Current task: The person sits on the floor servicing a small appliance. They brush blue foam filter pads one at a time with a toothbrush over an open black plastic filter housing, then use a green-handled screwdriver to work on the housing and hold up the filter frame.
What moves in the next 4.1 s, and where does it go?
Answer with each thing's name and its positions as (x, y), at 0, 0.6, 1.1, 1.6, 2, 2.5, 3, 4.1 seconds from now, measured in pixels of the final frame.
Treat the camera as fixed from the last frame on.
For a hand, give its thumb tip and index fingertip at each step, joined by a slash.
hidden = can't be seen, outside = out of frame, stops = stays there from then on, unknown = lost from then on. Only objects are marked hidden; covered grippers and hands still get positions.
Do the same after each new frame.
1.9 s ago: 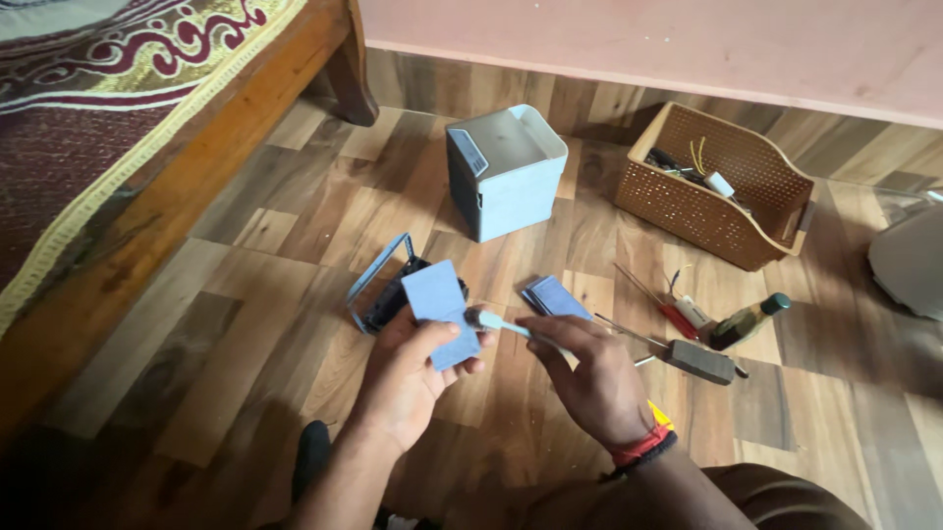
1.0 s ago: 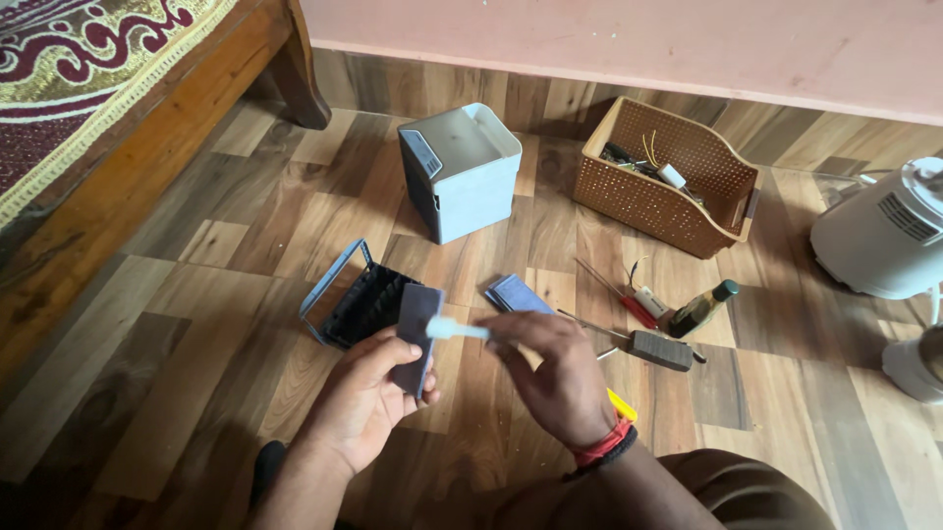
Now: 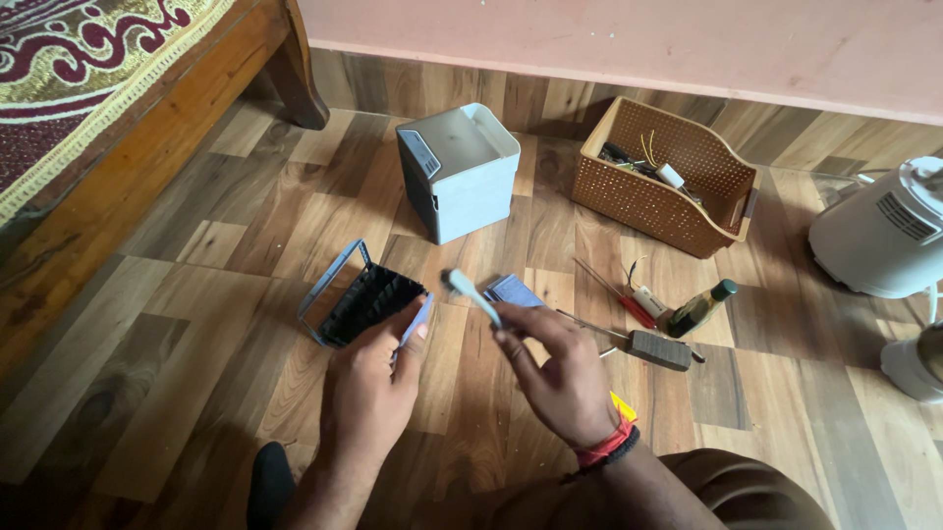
blue foam filter pad: (415, 322) (410, 321) (414, 322) (405, 348) (400, 352) (395, 346) (385, 339) (379, 314)
light blue toothbrush: (491, 314) (478, 338) (468, 340) (475, 330) (487, 321) (467, 330) (466, 334) (453, 350)
left hand: (421, 329)/(418, 312) (403, 335)/(407, 295) (415, 340)/(405, 276) (389, 317)/(410, 340) (392, 312)/(403, 350) (375, 306)/(405, 336) (360, 302)/(391, 334) (373, 309)/(387, 305)
right hand: (498, 336)/(493, 305) (486, 355)/(477, 333) (479, 358)/(467, 335) (487, 344)/(478, 321) (501, 336)/(490, 310) (488, 348)/(479, 324) (485, 350)/(474, 328) (469, 359)/(461, 340)

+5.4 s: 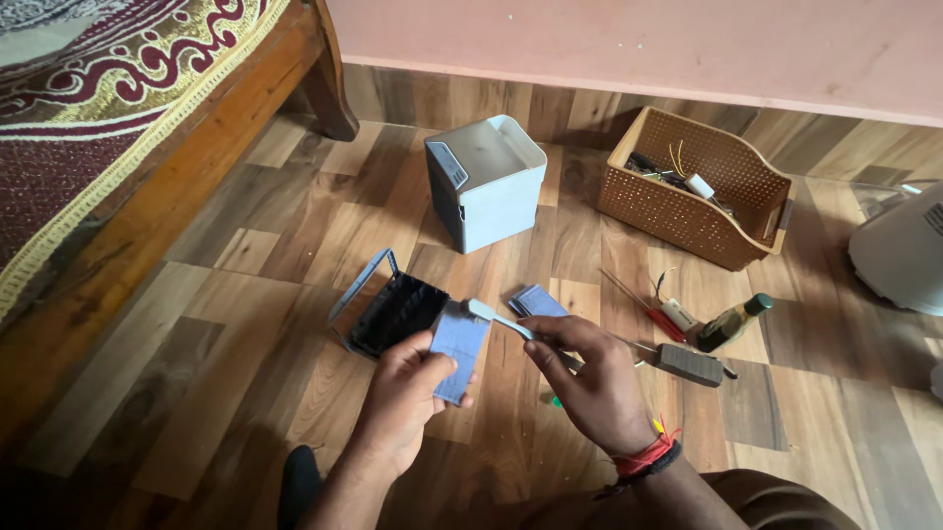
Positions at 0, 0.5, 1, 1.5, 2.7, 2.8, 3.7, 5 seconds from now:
left hand: (452, 360)/(467, 349) (460, 359)/(479, 341) (454, 357)/(470, 346) (448, 352)/(465, 343) (452, 350)/(470, 336) (453, 351)/(470, 338) (446, 342)/(461, 336) (446, 340)/(461, 332)
right hand: (532, 349)/(527, 331) (519, 357)/(519, 338) (529, 353)/(535, 337) (530, 354)/(537, 337) (512, 358)/(515, 339) (518, 353)/(522, 335) stops

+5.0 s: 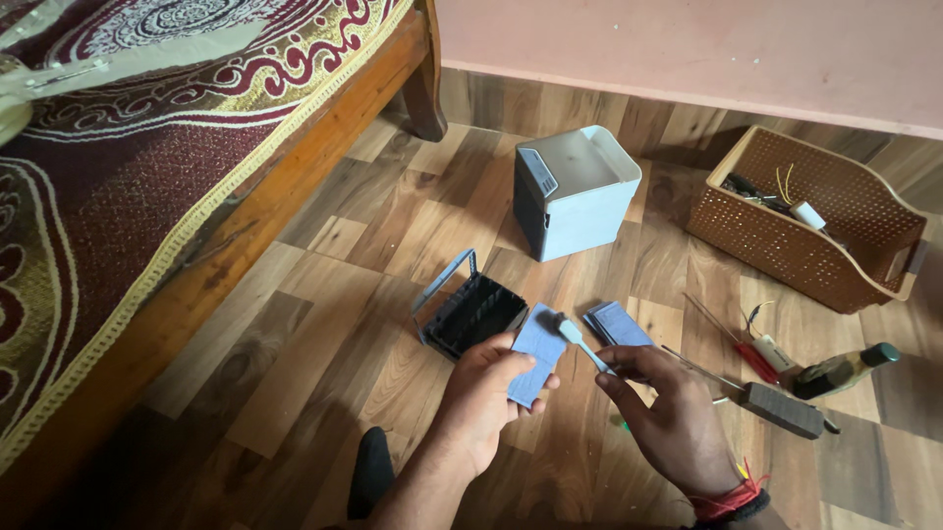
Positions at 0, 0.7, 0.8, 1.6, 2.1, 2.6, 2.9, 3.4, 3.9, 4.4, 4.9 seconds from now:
blue foam filter pad: (535, 355) (536, 353) (537, 351) (541, 358) (536, 350) (534, 347) (537, 348) (545, 343) (537, 334) (539, 328) (528, 323)
left hand: (530, 358)/(545, 352) (530, 352)/(545, 348) (529, 354)/(544, 350) (534, 363)/(550, 356) (529, 353)/(544, 348) (525, 350)/(539, 346) (527, 350)/(540, 346) (535, 375)/(554, 340) (536, 361)/(548, 334) (533, 363)/(549, 329) (525, 331)/(532, 325)

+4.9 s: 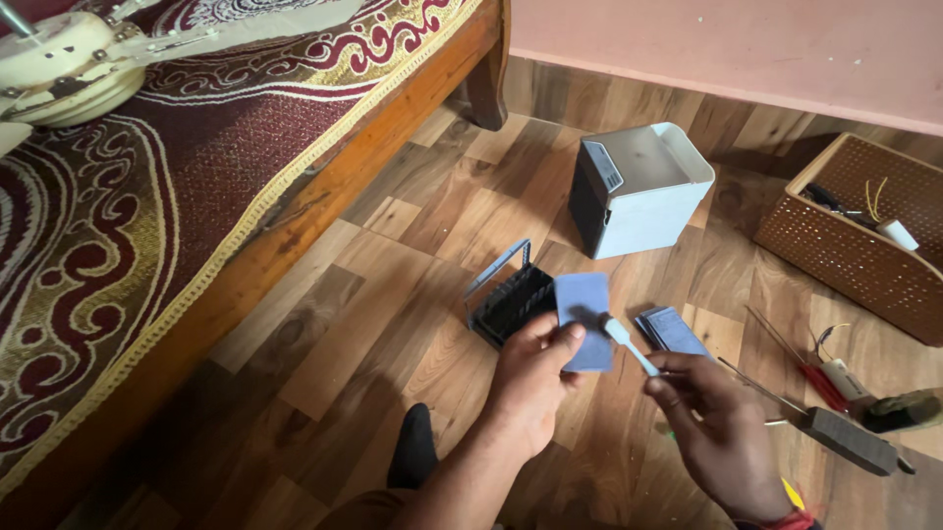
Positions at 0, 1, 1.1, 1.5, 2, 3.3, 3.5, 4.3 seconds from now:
blue foam filter pad: (584, 321) (585, 329) (588, 329) (592, 332) (582, 332) (599, 340) (596, 343) (596, 335)
light blue toothbrush: (650, 370) (646, 369) (649, 370) (647, 371) (655, 375) (673, 360) (660, 368) (653, 380)
left hand: (580, 329)/(588, 323) (585, 337)/(587, 316) (586, 338)/(593, 313) (586, 339)/(598, 318) (578, 336)/(583, 315) (592, 349)/(597, 329) (596, 350)/(604, 333) (589, 347)/(595, 333)
right hand: (653, 388)/(650, 364) (651, 384)/(650, 365) (653, 382)/(658, 366) (653, 388)/(647, 369) (655, 388)/(653, 371) (673, 376)/(676, 362) (665, 382)/(671, 370) (657, 394)/(647, 382)

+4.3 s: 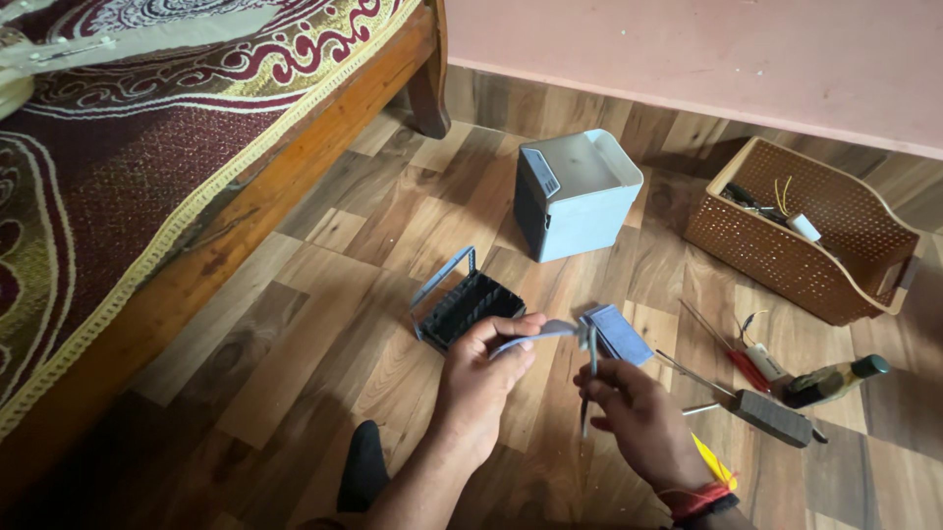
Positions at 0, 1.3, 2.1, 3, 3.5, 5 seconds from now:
blue foam filter pad: (533, 336) (530, 370) (532, 351) (528, 372) (521, 372) (552, 380)
light blue toothbrush: (591, 374) (593, 367) (604, 359) (596, 368) (590, 380) (582, 381)
left hand: (528, 348)/(532, 334) (525, 353)/(537, 346) (538, 351)/(548, 334) (534, 343)/(538, 360) (520, 332)/(529, 352) (552, 367)/(566, 345)
right hand: (595, 387)/(586, 376) (596, 381)/(589, 364) (611, 372)/(605, 354) (597, 377)/(591, 361) (589, 391)/(587, 368) (591, 396)/(587, 376)

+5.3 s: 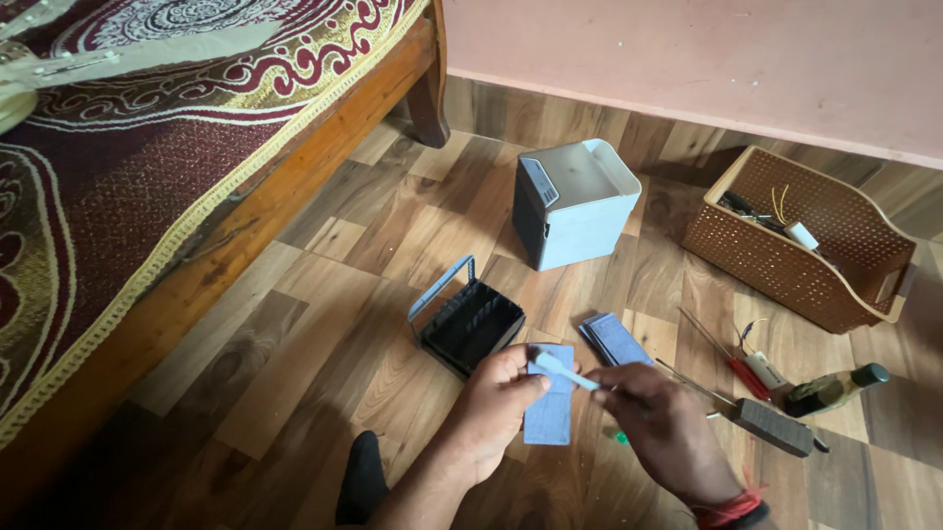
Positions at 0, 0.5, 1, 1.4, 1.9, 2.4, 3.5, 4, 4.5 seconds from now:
blue foam filter pad: (548, 395) (541, 388) (547, 367) (540, 356) (534, 345) (523, 338) (561, 409) (560, 395) (556, 399)
light blue toothbrush: (592, 386) (600, 385) (604, 379) (599, 380) (588, 391) (590, 388) (619, 369) (623, 372) hidden
left hand: (547, 378)/(564, 359) (540, 373)/(558, 350) (544, 381)/(552, 343) (532, 380)/(548, 345) (532, 382)/(549, 340) (526, 374)/(538, 334) (579, 420)/(587, 430) (548, 397)/(546, 391) (544, 383)/(544, 369)
right hand: (600, 399)/(596, 381) (608, 401)/(598, 379) (606, 390)/(600, 372) (612, 392)/(605, 373) (597, 401)/(596, 388) (601, 401)/(599, 383) (592, 390)/(588, 377) (592, 398)/(598, 384) (589, 427)/(598, 416)

